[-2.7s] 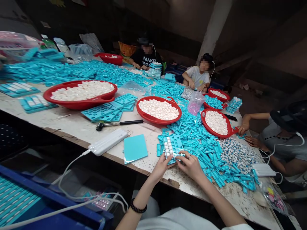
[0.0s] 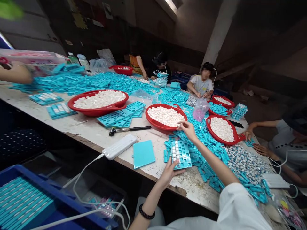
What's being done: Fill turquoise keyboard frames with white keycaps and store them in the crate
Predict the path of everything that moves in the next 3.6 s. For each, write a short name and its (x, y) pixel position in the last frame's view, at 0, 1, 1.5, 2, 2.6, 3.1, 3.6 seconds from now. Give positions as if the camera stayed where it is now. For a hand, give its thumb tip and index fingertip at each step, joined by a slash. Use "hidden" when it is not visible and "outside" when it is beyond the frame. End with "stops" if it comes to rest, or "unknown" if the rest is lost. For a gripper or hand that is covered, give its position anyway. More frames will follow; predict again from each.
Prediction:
white keycap: (179, 125) (186, 145) (191, 156) (191, 155) (180, 164) stops
left hand: (179, 159)/(176, 151) (179, 159)/(178, 152) (180, 159)/(179, 153) (179, 159)/(178, 152) (179, 159)/(177, 153) (180, 160)/(178, 153) (182, 163)/(181, 157)
right hand: (179, 123)/(176, 123) (189, 156)/(187, 155) (191, 158)/(189, 156) (192, 157)/(191, 155) (182, 166)/(180, 163) (182, 167)/(179, 164) (182, 167)/(180, 160)

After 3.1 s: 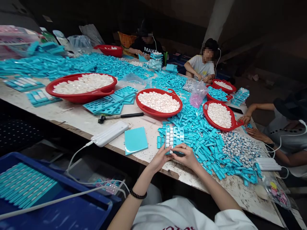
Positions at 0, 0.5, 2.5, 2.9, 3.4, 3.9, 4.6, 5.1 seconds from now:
partly filled turquoise keyboard frame: (174, 139) (174, 139) (177, 143) (179, 144) (178, 141) (176, 141) (176, 144) (177, 144)
small blue and white key switch: hidden hidden hidden hidden hidden hidden (222, 135) (190, 144)
left hand: (172, 147)/(171, 140) (174, 150)/(173, 143) (172, 148)/(172, 141) (172, 149)/(174, 141) (173, 150)/(172, 142) (170, 147)/(169, 138) (164, 142)/(170, 140) (167, 145)/(169, 143)
right hand: (173, 153)/(170, 151) (174, 154)/(171, 147) (233, 147)/(231, 141) (225, 138)/(225, 135) (225, 137)/(226, 136) (226, 138)/(225, 136) (223, 136)/(223, 135) (190, 145)/(191, 143)

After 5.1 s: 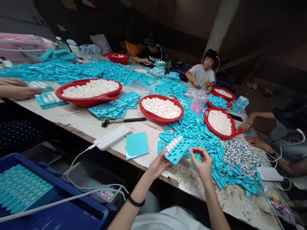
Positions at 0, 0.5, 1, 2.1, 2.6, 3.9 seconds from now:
small blue and white key switch: (191, 150) (178, 156) hidden hidden hidden hidden
left hand: (168, 150)/(170, 149) (172, 153)/(173, 150) (173, 154)/(173, 148) (173, 154)/(172, 148) (175, 155)/(173, 149) (174, 157)/(173, 151)
right hand: (191, 152)/(192, 150) (179, 158)/(177, 156) (176, 158)/(174, 156) (177, 159)/(175, 157) (179, 159)/(177, 157) (175, 163)/(177, 156)

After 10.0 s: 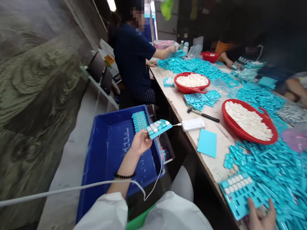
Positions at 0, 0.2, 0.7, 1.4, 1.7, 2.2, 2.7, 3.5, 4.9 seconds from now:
completed turquoise and white keyboard: (159, 128) (186, 133) (229, 165) (238, 211) outside outside outside (252, 207) (203, 117)
left hand: (149, 132)/(149, 131) (176, 132)/(175, 131) (215, 151)/(231, 148) unknown
right hand: (246, 196)/(269, 198) (254, 202)/(267, 201) (267, 214)/(260, 199) outside/(284, 189) (287, 229)/(252, 196) outside outside (257, 226)/(275, 213) (200, 107)/(200, 105)

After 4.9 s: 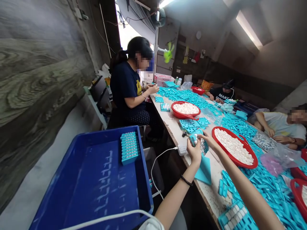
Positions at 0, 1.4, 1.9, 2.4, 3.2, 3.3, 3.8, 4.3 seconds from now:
completed turquoise and white keyboard: (199, 142) (194, 143) (192, 142) (198, 148) (247, 200) (251, 202) (264, 215) (260, 217)
left hand: (199, 138)/(195, 135) (189, 136)/(188, 135) (183, 131)/(186, 133) (193, 143)/(195, 140) (234, 189)/(232, 183) (236, 190)/(235, 185) (242, 190)/(245, 190) (241, 190)/(243, 191)
right hand: (197, 133)/(195, 131) (191, 135)/(192, 131) (197, 133)/(194, 132) (207, 144)/(204, 141) (268, 212)/(267, 206) (271, 214)/(271, 209) outside outside/(288, 226)

